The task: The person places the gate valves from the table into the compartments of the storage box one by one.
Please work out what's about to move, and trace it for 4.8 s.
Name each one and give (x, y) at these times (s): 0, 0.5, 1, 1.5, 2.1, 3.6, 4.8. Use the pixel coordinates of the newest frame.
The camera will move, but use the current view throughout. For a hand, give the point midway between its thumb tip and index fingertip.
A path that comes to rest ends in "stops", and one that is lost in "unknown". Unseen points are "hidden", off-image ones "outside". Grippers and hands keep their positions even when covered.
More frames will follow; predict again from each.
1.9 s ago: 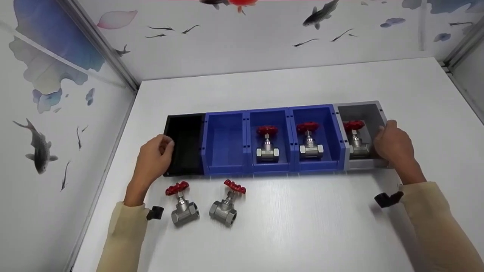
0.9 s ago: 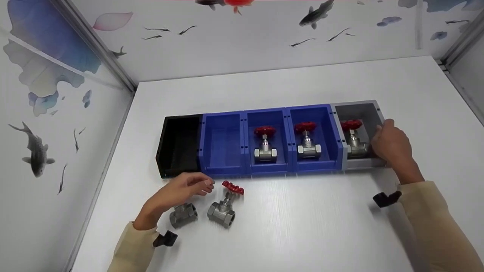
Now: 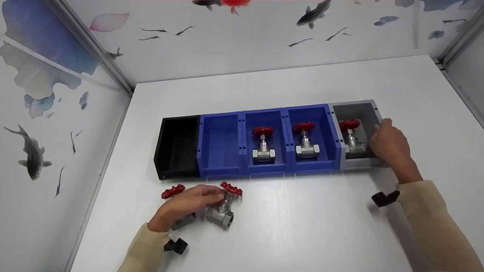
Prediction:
metal gate valve with red handwheel: (225, 206) (225, 206) (224, 207) (224, 206) (222, 204) (219, 170) (221, 155)
left hand: (229, 197) (232, 202) (233, 200) (233, 199) (230, 200) (225, 165) (226, 150)

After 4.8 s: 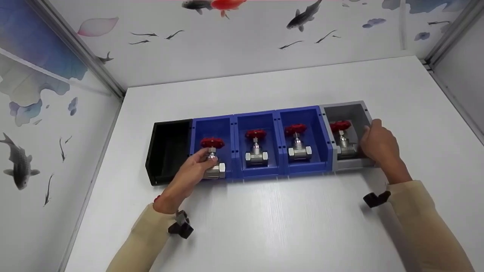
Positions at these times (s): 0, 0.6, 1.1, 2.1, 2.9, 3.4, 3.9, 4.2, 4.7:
metal gate valve with red handwheel: (213, 159) (215, 155) (217, 152) stops

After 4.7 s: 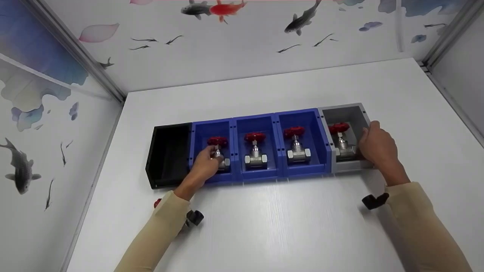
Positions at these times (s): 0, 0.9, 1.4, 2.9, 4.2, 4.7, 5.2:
left hand: (224, 152) (223, 152) (223, 151) (220, 150) (213, 158) (202, 167) (188, 175)

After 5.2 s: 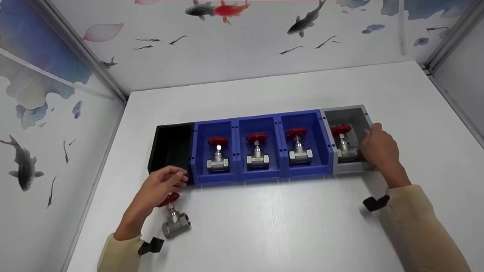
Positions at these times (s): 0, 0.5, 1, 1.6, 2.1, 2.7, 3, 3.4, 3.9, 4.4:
left hand: (190, 174) (172, 185) (163, 206) (167, 210) (173, 208) (179, 205) (180, 206) (177, 205) (178, 204) (180, 199)

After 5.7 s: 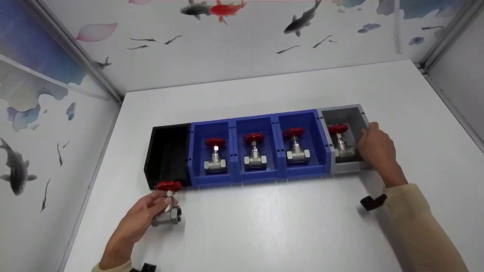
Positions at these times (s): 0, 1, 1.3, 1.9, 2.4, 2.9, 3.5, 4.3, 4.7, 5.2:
metal gate valve with red handwheel: (168, 205) (169, 184) (170, 178) (168, 167) (169, 162) (172, 160) stops
left hand: (177, 196) (177, 177) (177, 171) (175, 160) (176, 156) (179, 156) stops

